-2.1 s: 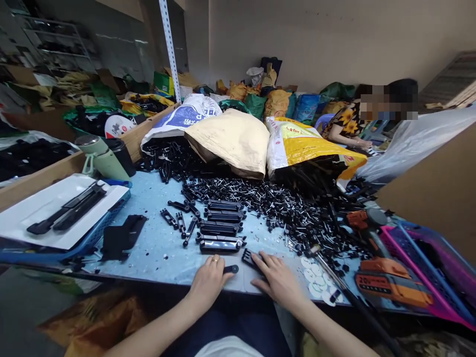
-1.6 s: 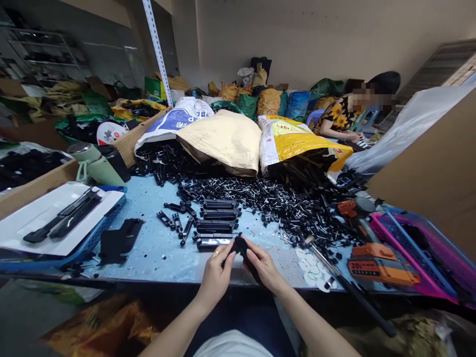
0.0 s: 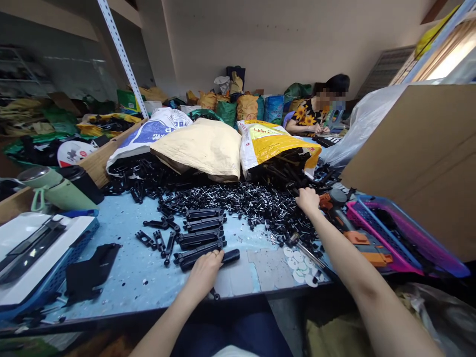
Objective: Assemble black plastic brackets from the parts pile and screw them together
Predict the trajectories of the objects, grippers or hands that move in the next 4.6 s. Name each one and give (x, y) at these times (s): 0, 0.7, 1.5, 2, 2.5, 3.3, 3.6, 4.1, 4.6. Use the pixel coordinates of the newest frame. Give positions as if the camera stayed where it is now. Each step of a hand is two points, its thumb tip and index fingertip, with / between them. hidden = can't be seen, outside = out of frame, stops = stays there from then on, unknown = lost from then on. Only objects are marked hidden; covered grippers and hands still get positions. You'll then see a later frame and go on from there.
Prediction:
black plastic bracket body: (222, 259) (214, 271) (212, 275) (210, 273) (210, 273) (210, 273) (210, 272) (214, 273) (236, 320)
short black plastic link: (213, 292) hidden hidden (196, 298) (196, 298) (196, 298) (194, 297) (199, 307) hidden
black plastic forked arm: hidden (247, 277) (244, 275) (241, 279) (238, 277) (238, 277) (238, 277) (237, 280) hidden
left hand: (218, 261)/(225, 254) (243, 289)/(236, 262) (238, 284)/(234, 267) (175, 206)/(177, 204) (196, 191)/(193, 187) (176, 275)/(187, 269) (181, 275)/(192, 264) (200, 287)/(206, 269) (204, 324)/(225, 330)
right hand: (299, 196)/(300, 192) (250, 283)/(254, 275) (248, 279)/(251, 271) (245, 282)/(245, 275) (239, 261)/(239, 253) (240, 227)/(240, 222) (231, 265)/(232, 263) (235, 286)/(230, 265) (248, 295)/(231, 304)

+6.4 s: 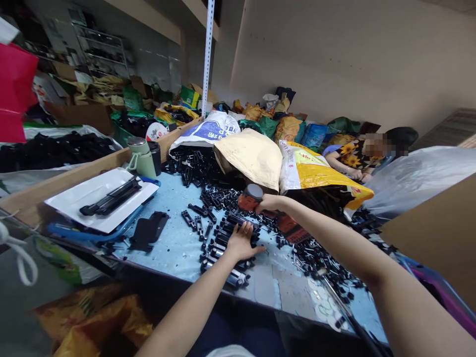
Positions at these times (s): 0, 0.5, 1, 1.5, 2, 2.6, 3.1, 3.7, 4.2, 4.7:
orange and black cordless drill: (272, 210) (252, 204) (250, 215) (248, 226) (238, 239) (268, 221) (283, 215) (283, 221) (281, 230) (281, 246)
left hand: (263, 247)/(252, 225) (265, 249)/(252, 225) (263, 258)/(249, 233) (258, 272)/(249, 244) (258, 272)/(248, 244) (238, 296)/(237, 246) unknown
right hand: (258, 214)/(258, 212) (247, 213)/(247, 212) (243, 224)/(244, 223) (239, 240)/(240, 236) (231, 253)/(234, 248) (256, 229)/(256, 226) (272, 222)/(271, 220) (275, 231)/(271, 229) (271, 244)/(268, 243) (271, 259)/(270, 258)

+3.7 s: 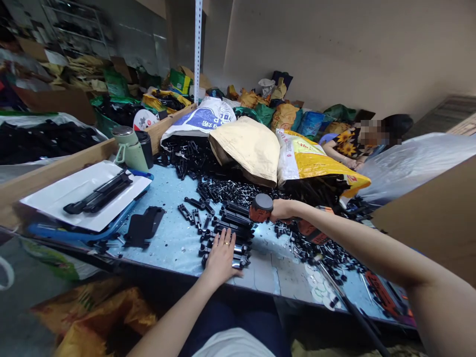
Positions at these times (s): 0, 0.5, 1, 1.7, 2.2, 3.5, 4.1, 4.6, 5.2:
orange and black cordless drill: (284, 213) (282, 221) (283, 236) (316, 273) (379, 266) (371, 259) stops
bunch of assembled black brackets: (230, 237) (230, 237) (230, 237) (230, 237) (230, 237) (220, 285) outside hidden hidden
left hand: (245, 273)/(234, 234) (245, 274)/(235, 233) (244, 274)/(235, 234) (242, 269)/(235, 233) (233, 257)/(227, 239) (213, 290)/(216, 284) outside (116, 316)/(107, 305) (196, 174)/(189, 164)
right hand: (274, 223)/(270, 221) (271, 236)/(267, 235) (271, 251)/(270, 249) (299, 279)/(291, 268) (362, 243)/(370, 253) (229, 270)/(222, 248) outside outside/(144, 341) (222, 235)/(217, 233)

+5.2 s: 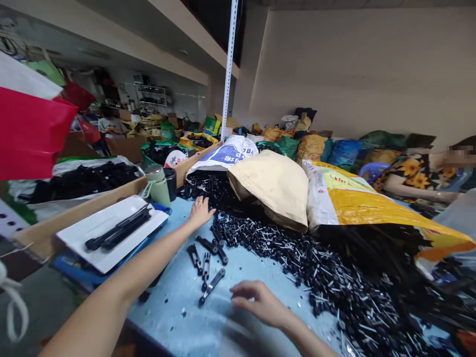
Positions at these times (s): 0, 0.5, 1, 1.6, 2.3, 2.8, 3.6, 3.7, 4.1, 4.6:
black plastic bracket body: hidden hidden hidden hidden (260, 263) (280, 335) outside outside (305, 351) (285, 356)
short black plastic link: hidden hidden hidden hidden (240, 314) (258, 302) (276, 329) (278, 333) (287, 336) outside
left hand: (214, 209)/(208, 198) (224, 178)/(224, 177) (219, 186)/(219, 183) (202, 208)/(205, 202) (233, 318)/(239, 304) (255, 307)/(254, 303) (286, 339)/(286, 320) (287, 341)/(289, 319) (289, 339)/(292, 312) (273, 341)/(288, 317)

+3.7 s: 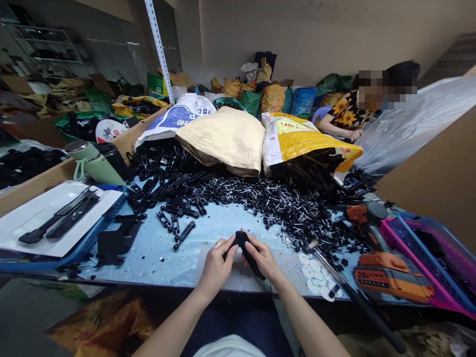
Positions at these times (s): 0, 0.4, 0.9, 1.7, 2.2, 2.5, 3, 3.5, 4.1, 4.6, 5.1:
black plastic bracket body: (251, 256) (248, 249) (241, 258) (226, 256) (224, 259) (223, 260) (235, 257) (235, 257) (233, 258) (236, 257) (239, 262)
short black plastic link: (231, 246) (233, 244) (230, 261) (225, 284) (225, 280) (225, 278) (225, 275) (225, 275) (225, 275) (225, 275) hidden
black plastic forked arm: hidden hidden hidden (282, 243) (254, 271) (253, 268) (266, 267) (266, 267) (260, 268) (263, 267) (270, 267)
left hand: (236, 248)/(239, 236) (234, 245)/(236, 229) (231, 253)/(240, 235) (241, 258)/(246, 251) (251, 279)/(246, 254) (250, 277)/(244, 260) (246, 206)/(250, 206) (243, 206)/(246, 206) (211, 250)/(213, 252) (215, 259)/(223, 250) (253, 274)/(252, 256)
right hand: (245, 243)/(239, 231) (247, 248)/(241, 229) (259, 223)/(256, 210) (284, 248)/(278, 241) (259, 274)/(261, 267) (258, 270)/(262, 265) (267, 231)/(265, 228) (261, 251)/(259, 252) (260, 258)/(255, 263) (259, 262)/(252, 253) (261, 274)/(253, 256)

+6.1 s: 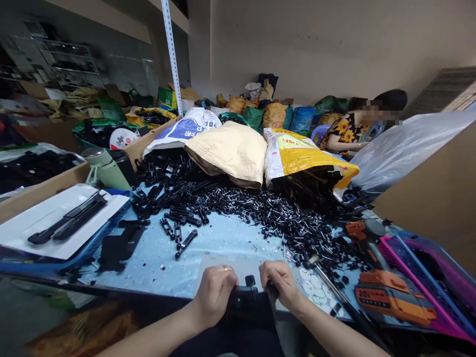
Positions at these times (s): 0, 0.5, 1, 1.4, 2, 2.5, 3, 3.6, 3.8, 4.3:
black plastic bracket body: (248, 300) (232, 272) (234, 285) (252, 306) (224, 223) stops
black plastic forked arm: (267, 271) (266, 266) (253, 288) hidden hidden hidden hidden hidden hidden hidden
black plastic bracket body: hidden hidden hidden hidden hidden (207, 176) (237, 236) (242, 254) (237, 258) (226, 262)
short black plastic link: hidden hidden hidden hidden hidden (186, 193) (218, 229) (224, 242) (223, 253) (219, 291)
left hand: (234, 273)/(237, 295) (226, 253)/(217, 264) (227, 270)/(219, 278) (232, 317)/(249, 280) (211, 205)/(213, 198) (186, 193)/(186, 187) (222, 228)/(224, 218) (224, 246)/(226, 232) (229, 258)/(237, 241) (238, 257)/(239, 239)
right hand: (269, 268)/(266, 291) (233, 284)/(231, 257) (255, 281)/(262, 278) (252, 259)/(238, 243) (215, 189)/(211, 185) (213, 185)/(211, 177) (236, 223)/(230, 213) (240, 245)/(235, 227) (265, 210)/(264, 201) (294, 216)/(296, 209)

